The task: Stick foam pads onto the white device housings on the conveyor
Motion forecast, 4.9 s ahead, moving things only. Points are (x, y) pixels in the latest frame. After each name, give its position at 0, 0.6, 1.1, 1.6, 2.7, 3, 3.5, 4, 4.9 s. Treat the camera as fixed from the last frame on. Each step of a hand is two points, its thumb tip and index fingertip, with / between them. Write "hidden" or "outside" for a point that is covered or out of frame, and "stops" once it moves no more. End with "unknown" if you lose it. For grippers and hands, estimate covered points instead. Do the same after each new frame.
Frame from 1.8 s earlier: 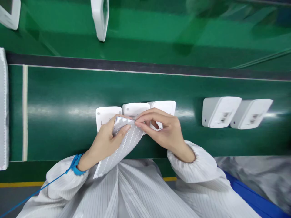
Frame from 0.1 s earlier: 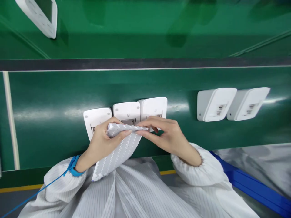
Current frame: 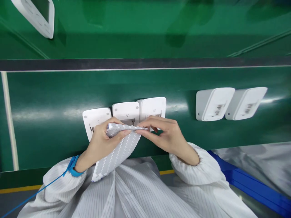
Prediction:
sheet of foam pads: (117, 149) (117, 149) (119, 147) (118, 147) (118, 146) (119, 147) (118, 147) (118, 147) (92, 172)
left hand: (129, 130)/(124, 131) (128, 128)/(126, 127) (127, 128)/(125, 123) (127, 128)/(125, 123) (127, 128)/(125, 123) (126, 128)/(124, 122) (126, 128)/(123, 123) (126, 131)/(122, 126) (97, 153)/(97, 148)
right hand: (137, 133)/(136, 130) (144, 129)/(141, 132) (149, 105)/(148, 107) (146, 109)/(150, 110) (149, 117)/(150, 118) (170, 105)/(169, 106) (168, 101)/(168, 104) (169, 100)/(172, 103) (98, 145)/(97, 147)

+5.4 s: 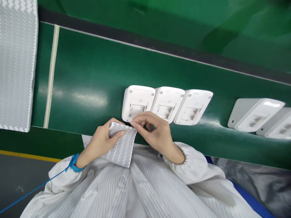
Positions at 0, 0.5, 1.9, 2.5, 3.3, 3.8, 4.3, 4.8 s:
sheet of foam pads: (119, 146) (119, 146) (125, 144) (124, 135) (135, 128) (146, 137) (144, 145) (142, 146)
white device housing: (139, 103) (139, 103) (139, 103) (136, 92) outside outside stops
left hand: (125, 131)/(123, 127) (126, 131)/(124, 126) (130, 131)/(131, 122) (130, 120)/(118, 98) (136, 109)/(139, 106) (150, 124)/(151, 122) (150, 131)/(149, 130) (149, 131)/(149, 128)
right hand: (133, 123)/(132, 124) (131, 119)/(129, 121) (146, 121)/(144, 122) (139, 102)/(146, 80) outside (165, 122)/(160, 120) (161, 119)/(159, 119) (159, 120)/(156, 120)

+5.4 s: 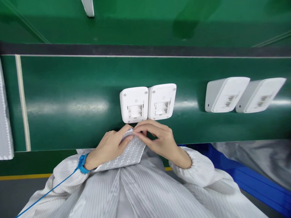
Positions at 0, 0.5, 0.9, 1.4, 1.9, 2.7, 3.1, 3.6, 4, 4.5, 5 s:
sheet of foam pads: (126, 151) (127, 149) (125, 149) (123, 150) (123, 142) (118, 135) (120, 135) (125, 136) (121, 138) (122, 142) (122, 143)
white device housing: (135, 105) (135, 105) (135, 105) (135, 105) (135, 105) (112, 90) outside (83, 17) stops
white device housing: (162, 102) (162, 102) (162, 102) (162, 102) (162, 102) (162, 102) (162, 102) (157, 103) (138, 99) stops
left hand: (131, 136)/(133, 135) (129, 133)/(131, 130) (128, 133)/(130, 130) (125, 134)/(127, 131) (123, 128)/(117, 108) (116, 120)/(117, 104) (119, 119)/(119, 116) (123, 120)/(122, 120) (122, 122)/(120, 120) (122, 126)/(121, 124) (123, 126)/(122, 124)
right hand: (136, 132)/(134, 132) (147, 120)/(145, 120) (140, 121)/(138, 120) (130, 122)/(128, 125) (148, 107)/(151, 97) (111, 85)/(102, 66) outside (161, 81)/(159, 77) (121, 114)/(121, 111) (130, 116)/(130, 117) (132, 116)/(129, 118)

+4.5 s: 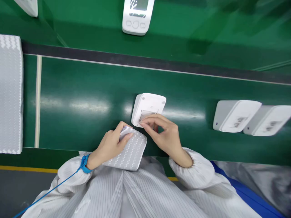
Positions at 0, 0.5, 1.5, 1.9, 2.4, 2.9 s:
sheet of foam pads: (129, 150) (129, 150) (132, 154) (132, 152) (129, 142) (126, 137)
left hand: (131, 133)/(130, 131) (131, 134)/(130, 131) (134, 139)/(135, 135) (132, 138)/(133, 133) (127, 130)/(127, 124) (124, 122)/(122, 119)
right hand: (141, 125)/(140, 126) (142, 125)/(139, 126) (155, 128)/(153, 127) (154, 127)/(154, 128) (155, 127)/(154, 126) (153, 126)/(160, 132)

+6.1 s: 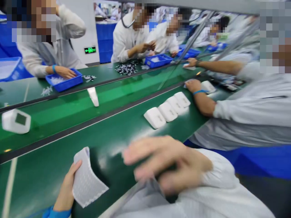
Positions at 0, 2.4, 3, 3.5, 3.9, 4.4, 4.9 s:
sheet of foam pads: (87, 180) (75, 203) (70, 208) (69, 206) (63, 205) (67, 205) (66, 204)
white device housing: (155, 117) (84, 165) (89, 166) stops
white device housing: (167, 111) (102, 154) (94, 154) stops
white device housing: (175, 105) (119, 142) stops
white device housing: (182, 100) (133, 133) (135, 134) stops
left hand: (85, 160)/(86, 155) (78, 187)/(72, 168) (79, 194)/(79, 187) (75, 191)/(75, 184) (73, 190)/(72, 184) (71, 184)/(71, 180) (71, 182)/(71, 177)

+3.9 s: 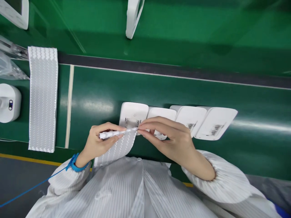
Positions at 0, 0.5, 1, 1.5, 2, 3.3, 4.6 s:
sheet of foam pads: (116, 145) (111, 138) (111, 138) (115, 142) (119, 143) (127, 136) (143, 137)
white device housing: (133, 116) (133, 116) (133, 116) (133, 116) (134, 109) stops
white device housing: (161, 117) (161, 117) (161, 117) (154, 122) (161, 115) stops
left hand: (122, 135)/(125, 131) (116, 124)/(116, 120) (117, 124)/(118, 119) (122, 128)/(121, 124) (126, 129)/(128, 124) (136, 120)/(135, 115) (154, 120)/(156, 117)
right hand: (140, 131)/(137, 130) (128, 108)/(127, 109) (128, 106)/(127, 109) (154, 123)/(155, 105) (146, 124)/(146, 120) (152, 105)/(148, 108) (161, 114)/(161, 114)

